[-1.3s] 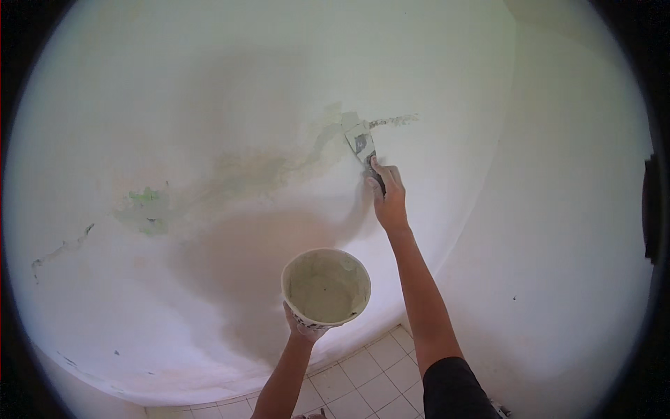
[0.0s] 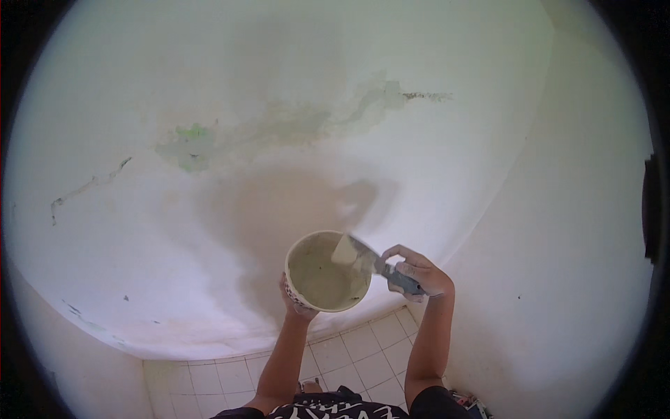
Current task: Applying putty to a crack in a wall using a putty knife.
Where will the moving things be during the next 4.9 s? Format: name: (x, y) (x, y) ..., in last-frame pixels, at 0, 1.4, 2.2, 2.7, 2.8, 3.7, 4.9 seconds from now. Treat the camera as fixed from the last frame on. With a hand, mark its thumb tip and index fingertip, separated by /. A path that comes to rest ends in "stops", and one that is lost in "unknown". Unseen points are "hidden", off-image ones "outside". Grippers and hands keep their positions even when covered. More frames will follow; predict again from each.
white paper tub of putty: (328, 271) (268, 308) (293, 224) (308, 214) (309, 210) (307, 210) (330, 274)
putty knife with dark handle: (380, 266) (409, 104) (393, 144) (405, 126) (407, 131) (408, 148) (340, 274)
left hand: (281, 273)/(305, 256) (234, 309)/(254, 291) (256, 237)/(289, 222) (274, 224)/(307, 214) (272, 221)/(305, 211) (269, 221)/(310, 207) (287, 243)/(312, 237)
right hand: (397, 259)/(385, 257) (410, 137)/(409, 108) (396, 169)/(393, 142) (398, 149)/(412, 128) (396, 154)/(410, 134) (409, 174)/(413, 150) (348, 273)/(356, 284)

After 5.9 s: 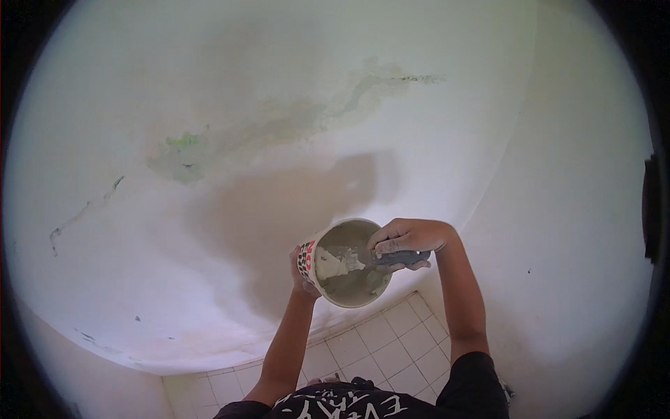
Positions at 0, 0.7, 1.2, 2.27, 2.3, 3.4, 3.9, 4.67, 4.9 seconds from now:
white paper tub of putty: (345, 263) (357, 211) (345, 209) (337, 219) (336, 219) (332, 221) (328, 224) (333, 217) (337, 219)
putty knife with dark handle: (368, 260) (426, 121) (420, 120) (402, 127) (402, 128) (397, 124) (401, 124) (412, 111) (403, 99)
left hand: (295, 247)/(319, 238) (313, 218)/(347, 205) (301, 221)/(338, 205) (296, 231)/(330, 213) (296, 232)/(328, 214) (292, 233)/(324, 213) (288, 243)/(323, 218) (290, 231)/(324, 211) (294, 233)/(327, 214)
right hand: (377, 252)/(373, 262) (427, 140)/(427, 126) (418, 144)/(424, 119) (399, 146)/(405, 126) (399, 146)/(406, 126) (395, 143)/(400, 123) (403, 145)/(407, 120) (417, 132)/(417, 115) (406, 124)/(407, 101)

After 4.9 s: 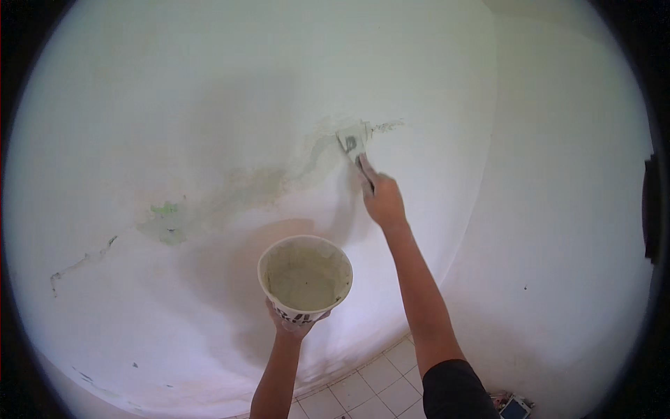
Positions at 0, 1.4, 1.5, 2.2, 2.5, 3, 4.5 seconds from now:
white paper tub of putty: (305, 279) (297, 290) (297, 293) (295, 291) (298, 293) stops
putty knife with dark handle: (358, 157) (363, 182) (372, 187) (392, 162) (379, 157) (371, 154) (372, 149)
left hand: (263, 292)/(296, 274) (264, 303)/(294, 285) (264, 306)/(293, 286) (267, 305)/(295, 285) (281, 309)/(297, 286) (269, 310)/(294, 289) (266, 309)/(292, 287)
right hand: (363, 182)/(362, 158) (373, 197)/(367, 180) (382, 197)/(375, 182) (392, 178)/(392, 162) (377, 172)/(380, 157) (371, 168)/(372, 154) (375, 166)/(373, 154)

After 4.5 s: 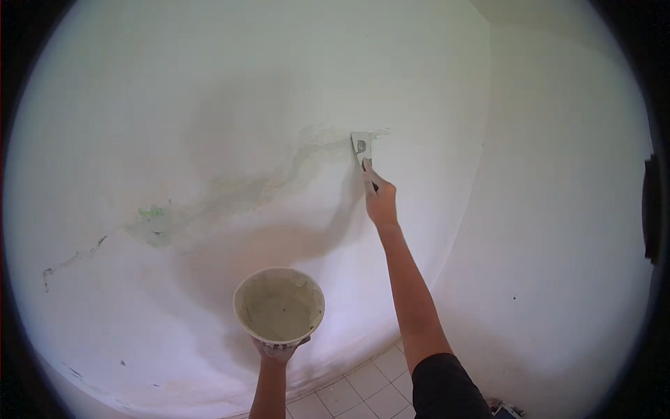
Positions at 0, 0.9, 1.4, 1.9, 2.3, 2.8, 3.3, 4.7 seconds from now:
white paper tub of putty: (278, 308) (289, 318) (288, 325) (293, 331) (293, 334) (290, 319) (288, 279) (286, 276)
putty knife with dark handle: (365, 161) (308, 307) (290, 314) (288, 323) (288, 326) (301, 311) (344, 238) (351, 190)
left hand: (248, 319)/(275, 298) (244, 320)/(264, 305) (240, 317)/(261, 303) (245, 319)/(261, 309) (245, 318)/(264, 308) (245, 317)/(266, 305) (247, 288)/(277, 275) (245, 283)/(279, 270)
right hand: (367, 180)/(366, 167) (318, 313)/(322, 307) (293, 310)/(306, 307) (290, 320)/(305, 319) (291, 324)/(304, 327) (316, 310)/(323, 322) (357, 241)/(344, 240) (348, 208)/(353, 190)

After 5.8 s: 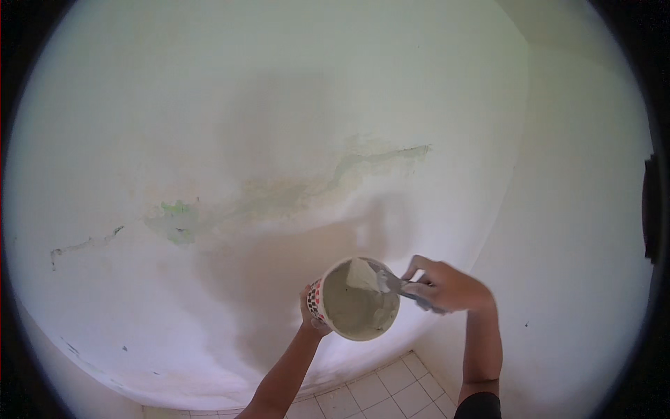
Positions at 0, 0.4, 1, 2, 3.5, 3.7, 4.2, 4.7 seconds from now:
white paper tub of putty: (355, 299) (358, 311) (350, 296) (313, 328) (320, 321) (323, 303) (315, 301) (312, 307)
putty knife with dark handle: (388, 282) (362, 309) (392, 291) (415, 170) (408, 189) (422, 173) (403, 195) (412, 172)
left hand: (306, 286)/(332, 276) (307, 292)/(333, 283) (295, 297)/(324, 284) (272, 330)/(297, 313) (277, 325)/(301, 309) (279, 311)/(304, 296) (277, 311)/(303, 293) unknown
right hand: (408, 285)/(408, 282) (365, 308)/(372, 307) (406, 301)/(406, 299) (406, 189)/(415, 178) (408, 209)/(411, 194) (413, 196)/(421, 179) (398, 215)/(405, 199) (408, 196)/(414, 175)

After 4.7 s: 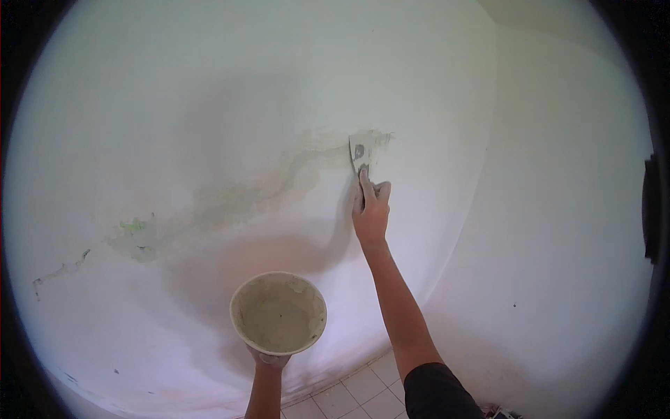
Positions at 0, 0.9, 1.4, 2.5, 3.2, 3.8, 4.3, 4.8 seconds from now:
white paper tub of putty: (278, 313) (275, 324) (264, 331) (275, 333) (276, 338) (277, 340) (280, 347) (283, 342)
putty knife with dark handle: (361, 167) (352, 198) (345, 190) (359, 171) (373, 161) (373, 180) (374, 191) (362, 177)
right hand: (359, 191)/(362, 169) (357, 220)/(355, 199) (337, 209)/(343, 189) (360, 194)/(360, 173) (376, 180)/(375, 161) (378, 195)/(374, 182) (374, 206)/(374, 197) (357, 191)/(361, 183)

